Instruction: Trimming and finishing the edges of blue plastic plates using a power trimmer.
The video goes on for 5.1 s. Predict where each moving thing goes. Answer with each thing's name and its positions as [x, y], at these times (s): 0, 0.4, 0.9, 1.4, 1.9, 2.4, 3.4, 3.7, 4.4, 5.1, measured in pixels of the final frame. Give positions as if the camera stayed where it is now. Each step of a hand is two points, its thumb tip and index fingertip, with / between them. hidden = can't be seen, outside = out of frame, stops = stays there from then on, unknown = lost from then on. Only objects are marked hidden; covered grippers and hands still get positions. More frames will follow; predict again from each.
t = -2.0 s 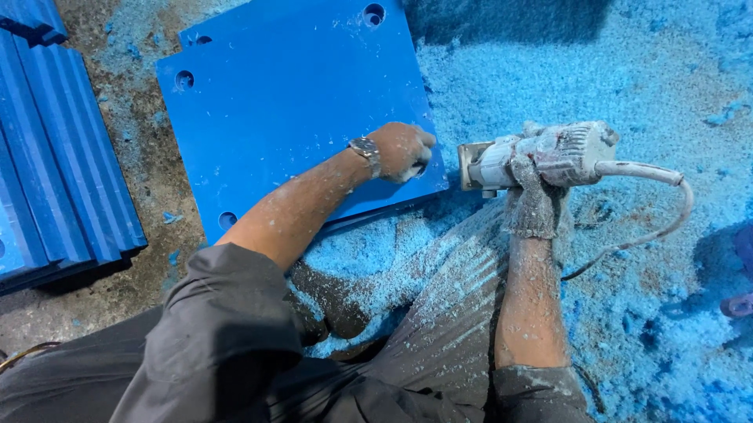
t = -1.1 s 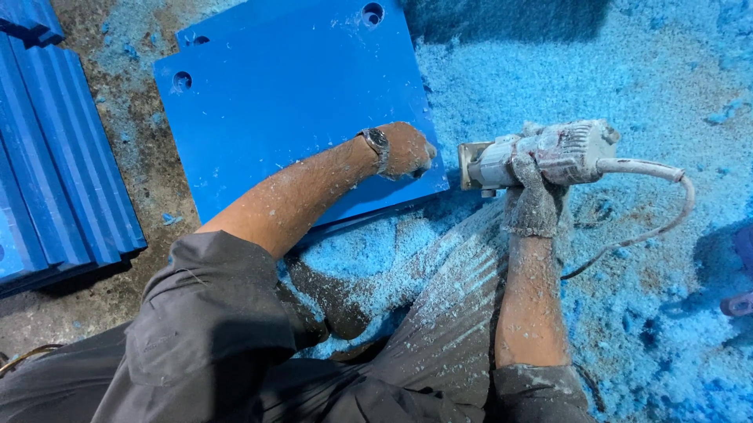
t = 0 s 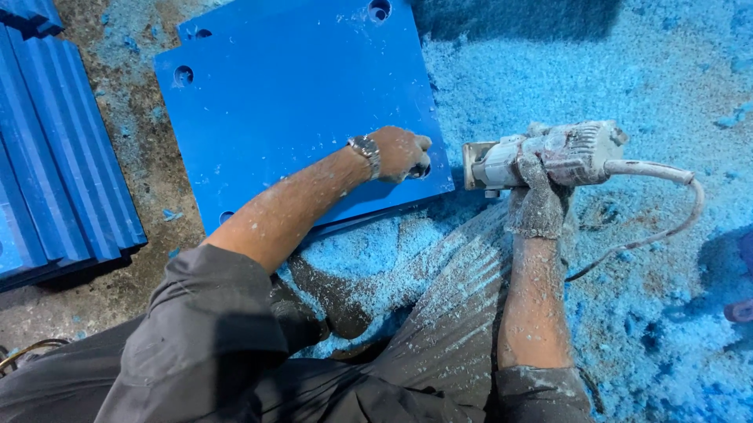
left hand: [406, 172]/[417, 169] [418, 163]/[418, 165] [391, 167]/[405, 168] [398, 168]/[415, 174] [416, 167]/[417, 165] [413, 168]/[424, 169] [420, 171]/[426, 172] [404, 176]/[431, 171] [413, 180]/[419, 175] [416, 176]/[427, 168]

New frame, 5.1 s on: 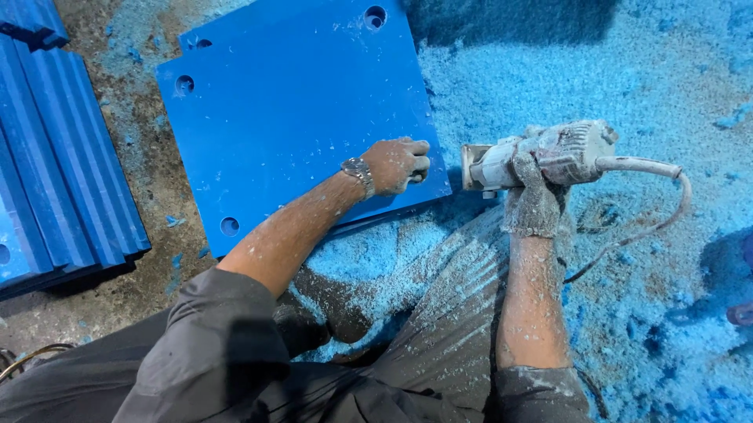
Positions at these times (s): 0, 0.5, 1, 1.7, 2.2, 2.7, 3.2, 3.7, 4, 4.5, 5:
left hand: [412, 176]/[422, 167] [420, 176]/[418, 173] [419, 164]/[414, 167] [408, 140]/[405, 150] [421, 177]/[419, 170] [419, 176]/[424, 165] [408, 176]/[405, 167] [419, 203]/[410, 189] [417, 173]/[417, 160] [409, 176]/[420, 162] [410, 179]/[428, 171]

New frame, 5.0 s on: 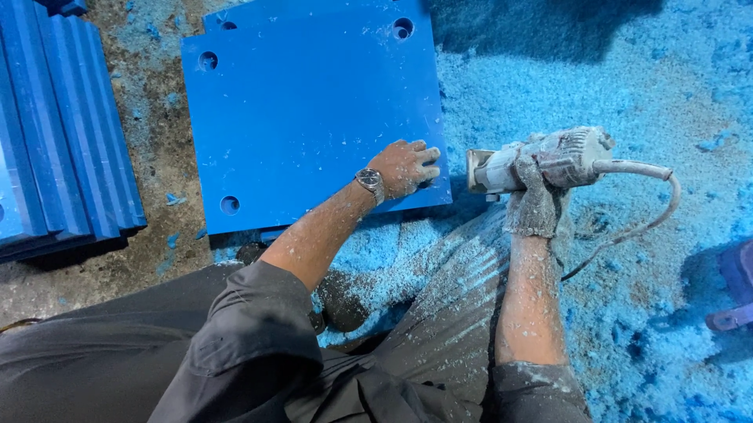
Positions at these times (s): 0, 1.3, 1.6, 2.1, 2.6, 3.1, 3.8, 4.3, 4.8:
gray corded power trimmer: [542, 162] [497, 236] [511, 241] [495, 263] [552, 225] [522, 231] [509, 192] [506, 205] [498, 203]
blue plastic plate with four holes: [316, 118] [262, 214] [262, 214] [262, 214] [302, 144] [288, 153] [294, 119] [301, 124] [301, 124]
left hand: [415, 180]/[434, 174] [483, 282]/[522, 224] [495, 297]/[540, 239] [469, 309]/[529, 265] [434, 256]/[436, 220] [430, 220]/[430, 197] [417, 197]/[423, 174] [422, 215]/[423, 184] [418, 203]/[440, 179]
right hand: [522, 166]/[555, 146] [666, 160]/[739, 132] [671, 208]/[742, 184] [668, 151]/[740, 116] [527, 227]/[558, 201] [496, 231]/[521, 209] [506, 235]/[526, 216] [533, 284]/[549, 267] [536, 294]/[549, 275]

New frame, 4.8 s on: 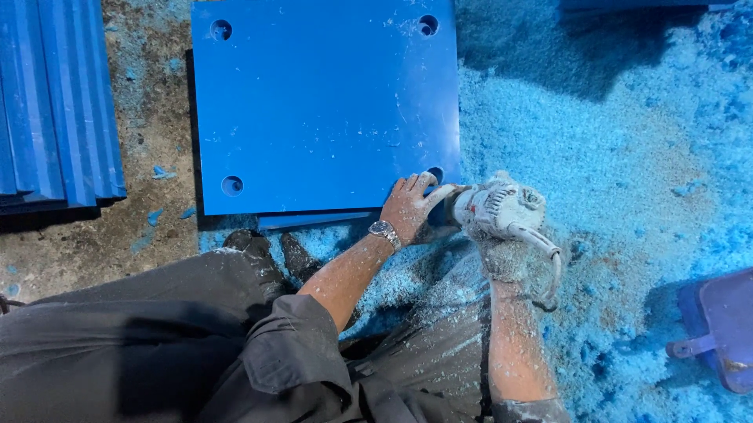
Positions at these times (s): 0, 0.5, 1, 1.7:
left hand: [427, 202]/[454, 182] [428, 207]/[445, 185] [434, 216]/[447, 185] [436, 217]/[445, 187]
right hand: [524, 294]/[535, 278] [524, 296]/[533, 278] [523, 294]/[529, 275] [505, 223]/[508, 205]

